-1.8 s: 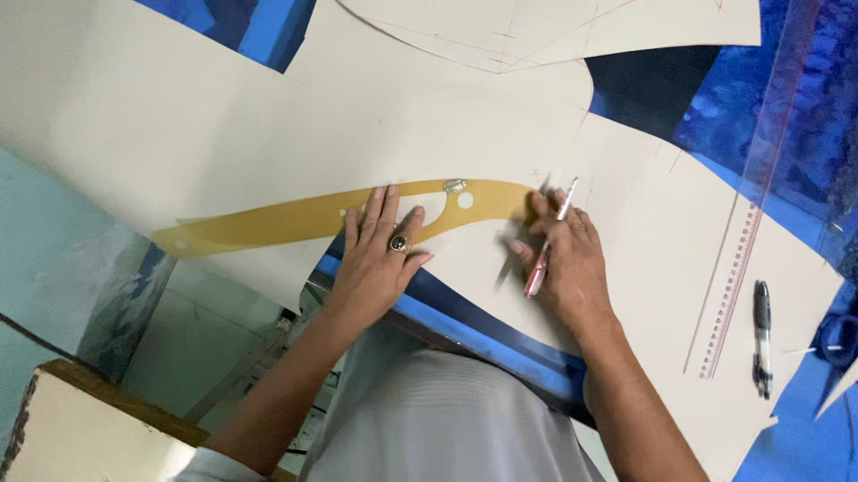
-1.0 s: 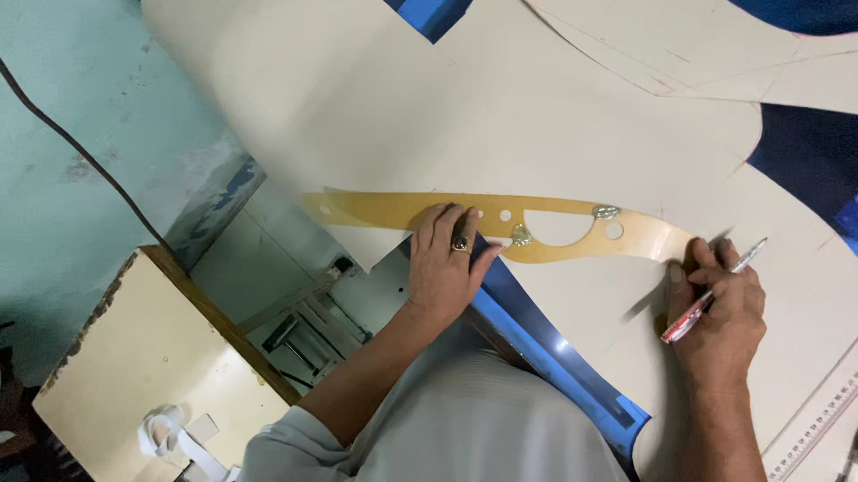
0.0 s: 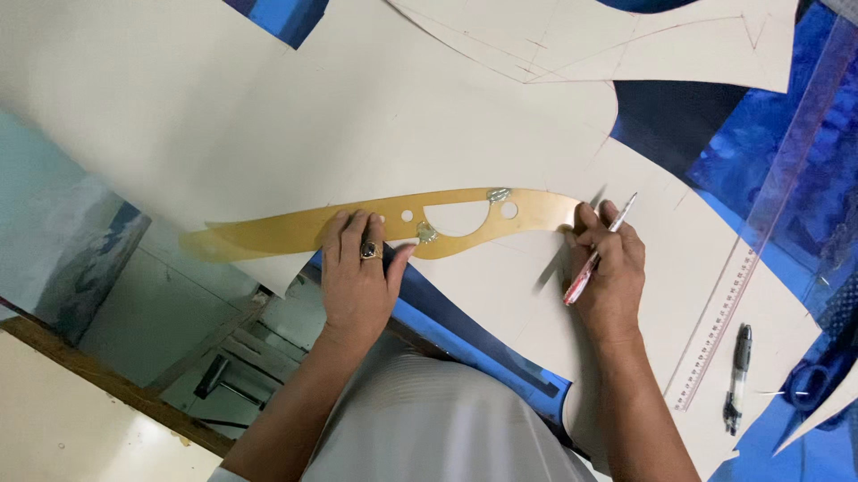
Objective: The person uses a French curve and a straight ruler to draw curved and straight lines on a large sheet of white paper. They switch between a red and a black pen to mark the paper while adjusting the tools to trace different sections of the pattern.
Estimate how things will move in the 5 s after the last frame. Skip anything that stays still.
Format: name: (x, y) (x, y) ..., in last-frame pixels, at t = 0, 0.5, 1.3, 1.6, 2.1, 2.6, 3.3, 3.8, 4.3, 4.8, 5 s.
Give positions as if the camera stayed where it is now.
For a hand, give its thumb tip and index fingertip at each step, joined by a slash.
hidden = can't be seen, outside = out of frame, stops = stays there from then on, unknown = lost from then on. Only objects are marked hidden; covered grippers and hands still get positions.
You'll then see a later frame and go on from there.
yellow French curve: (421, 214) (421, 214) (416, 220) (415, 219) (403, 220) (396, 220) (401, 210) (399, 214) (388, 216) stops
red pen: (601, 249) (602, 251) (600, 253) (598, 255) (587, 255) (579, 257) (582, 253) (581, 213) (369, 175) (404, 176) (494, 165)
left hand: (413, 246)/(377, 218) (413, 245)/(381, 212) (412, 246)/(374, 219) (410, 244)/(374, 217) (398, 245)/(364, 219) (400, 248)/(376, 222) (418, 249)/(399, 210) (419, 249)/(396, 208) (419, 246)/(395, 213) (419, 247)/(397, 212) (421, 249)/(397, 205)
right hand: (571, 231)/(582, 239) (568, 233)/(583, 241) (573, 241)/(584, 243) (573, 241)/(583, 246) (563, 240)/(570, 246) (560, 241)/(558, 246) (555, 238)/(564, 243) (579, 182)/(550, 156) (340, 187)/(342, 181) (387, 190)/(383, 176) (467, 184)/(466, 171)

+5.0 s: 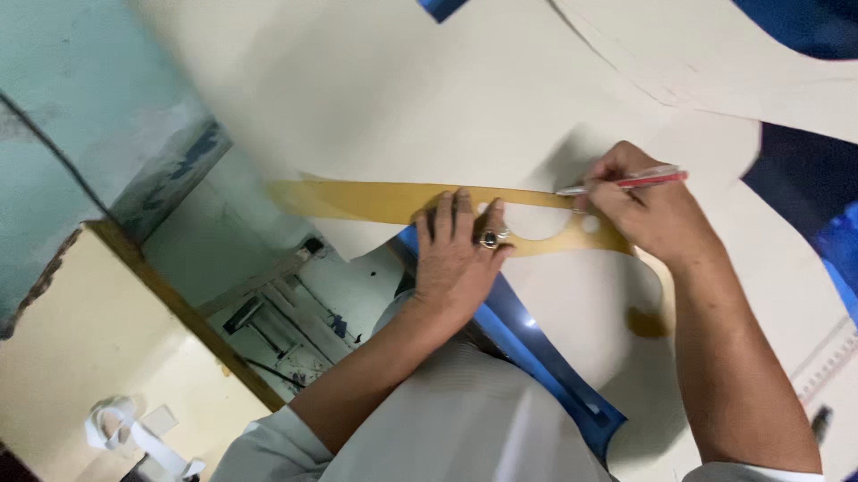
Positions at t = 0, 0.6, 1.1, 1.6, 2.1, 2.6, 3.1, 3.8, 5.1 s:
yellow French curve: (488, 209) (505, 207) (495, 206) (483, 207) (500, 210) (490, 211) (532, 132) (730, 237) (838, 313)
red pen: (622, 183) (754, 249) (629, 188) (499, 168) (836, 293) (730, 414) (788, 400) (806, 385) (838, 359)
clear straight ruler: (824, 368) (824, 368) (824, 368) (824, 368) (824, 368) (824, 368) outside outside outside
left hand: (509, 249)/(500, 201) (513, 246)/(505, 203) (504, 250)/(496, 200) (508, 246)/(495, 213) (507, 250)/(500, 205) (472, 246)/(490, 186) (519, 134)/(513, 126) (705, 221)/(675, 212) (667, 252)/(700, 234)
right hand: (589, 197)/(587, 183) (723, 246)/(718, 241) (594, 188)/(596, 185) (479, 177)/(474, 164) (757, 278)/(758, 277) (714, 395)/(718, 373) (781, 375)/(797, 372) (781, 364)/(829, 362) (811, 324)/(843, 336)

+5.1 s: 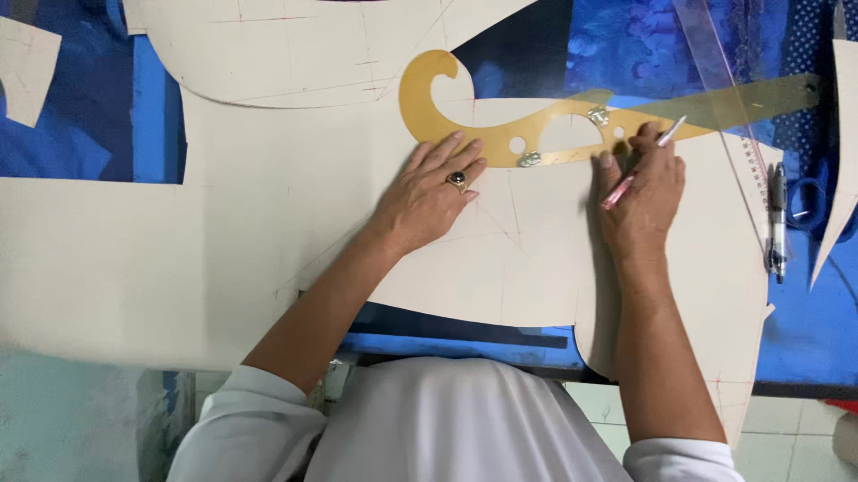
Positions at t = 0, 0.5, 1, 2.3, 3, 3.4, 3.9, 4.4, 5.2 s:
red pen: (643, 162) (655, 168) (653, 172) (650, 172) (644, 189) (531, 186) (576, 176) (763, 151) (530, 181)
left hand: (473, 191)/(481, 160) (454, 180)/(452, 132) (455, 180)/(448, 137) (502, 166)/(476, 123) (496, 166)/(472, 117) (498, 168)/(476, 114) (497, 168)/(470, 122) stops
right hand: (605, 153)/(633, 142) (623, 155)/(644, 149) (628, 154)/(642, 154) (634, 154)/(637, 154) (641, 160)/(649, 136) (522, 175)/(513, 180) (557, 176)/(553, 172) (731, 148)/(733, 149) (524, 180)/(517, 181)

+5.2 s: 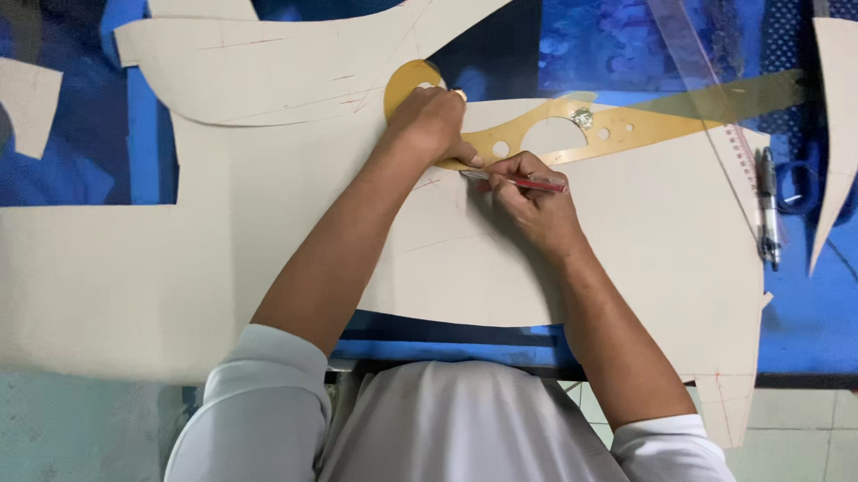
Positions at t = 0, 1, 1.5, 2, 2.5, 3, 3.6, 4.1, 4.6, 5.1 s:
yellow French curve: (593, 134) (595, 136) (559, 92) (375, 24) (369, 33) stops
red pen: (512, 181) (635, 224) (637, 226) (638, 227) (636, 224) (601, 228) (533, 164) (533, 164) (543, 159) (748, 137)
clear straight ruler: (704, 87) (704, 87) (704, 87) (704, 87) (704, 87) (704, 87) (704, 87) (704, 87) (704, 87) (703, 45)
left hand: (477, 166)/(453, 126) (480, 178)/(468, 135) (438, 158)/(434, 117) (300, 112)/(275, 90) (408, 216)/(391, 163) (360, 198)/(309, 167) (453, 175)/(442, 140) (456, 176)/(449, 141) (464, 181)/(453, 146) (461, 182)/(451, 146)
right hand: (504, 179)/(498, 181) (607, 217)/(623, 201) (609, 219)/(627, 205) (614, 227)/(620, 210) (607, 219)/(622, 205) (590, 226)/(593, 201) (583, 188)/(570, 145) (578, 171)/(575, 149) (521, 175)/(565, 136) (703, 150)/(759, 122)

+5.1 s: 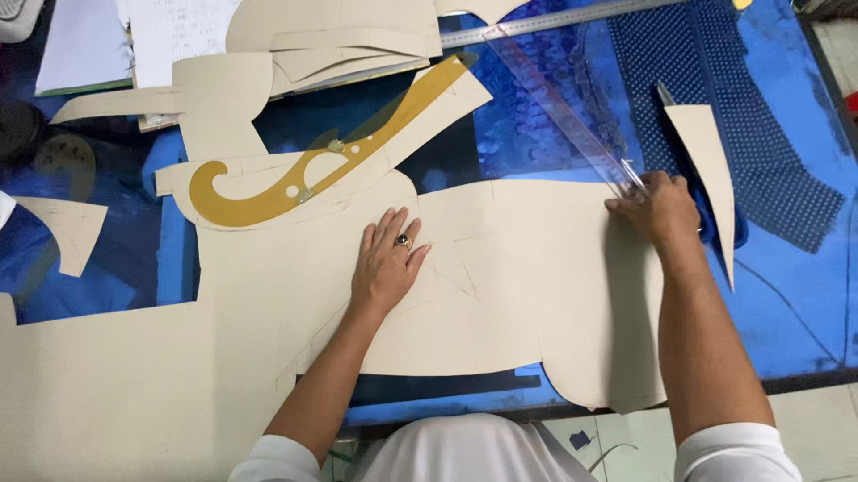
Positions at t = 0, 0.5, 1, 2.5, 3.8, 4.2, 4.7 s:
red pen: (641, 190) (675, 155) hidden (565, 285) (597, 290) (627, 297) (609, 333)
clear straight ruler: (576, 134) (612, 123) (373, 162) (398, 303) (380, 306) (386, 297) (533, 231)
left hand: (430, 249)/(418, 223) (426, 245)/(416, 220) (323, 178)/(320, 144) (439, 297)/(438, 276) (431, 290)/(434, 272) (431, 276)/(434, 255) (541, 246)/(526, 243)
right hand: (611, 203)/(645, 179) (637, 172)/(659, 174) (475, 230)/(486, 214) (542, 282)/(547, 280) (574, 272)/(575, 267) (600, 273)/(596, 268) (573, 336)/(600, 317)

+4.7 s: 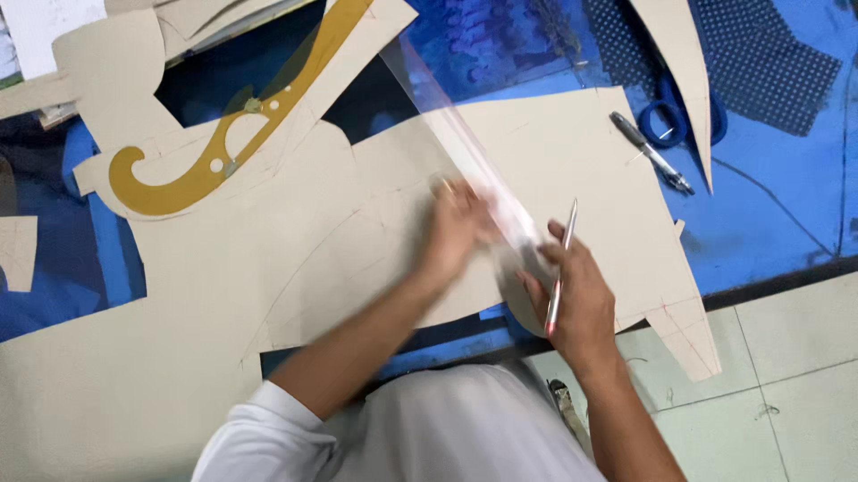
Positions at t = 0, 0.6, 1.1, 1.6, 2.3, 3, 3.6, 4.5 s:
red pen: (563, 266) (582, 327) (546, 259) stops
clear straight ruler: (469, 167) (549, 291) (557, 301) (558, 296) stops
left hand: (482, 182)/(465, 181) (511, 226)/(490, 183) (513, 228)/(493, 181) (515, 225)/(495, 182) stops
right hand: (525, 275)/(547, 251) (539, 327)/(567, 312) (511, 263)/(531, 249) stops

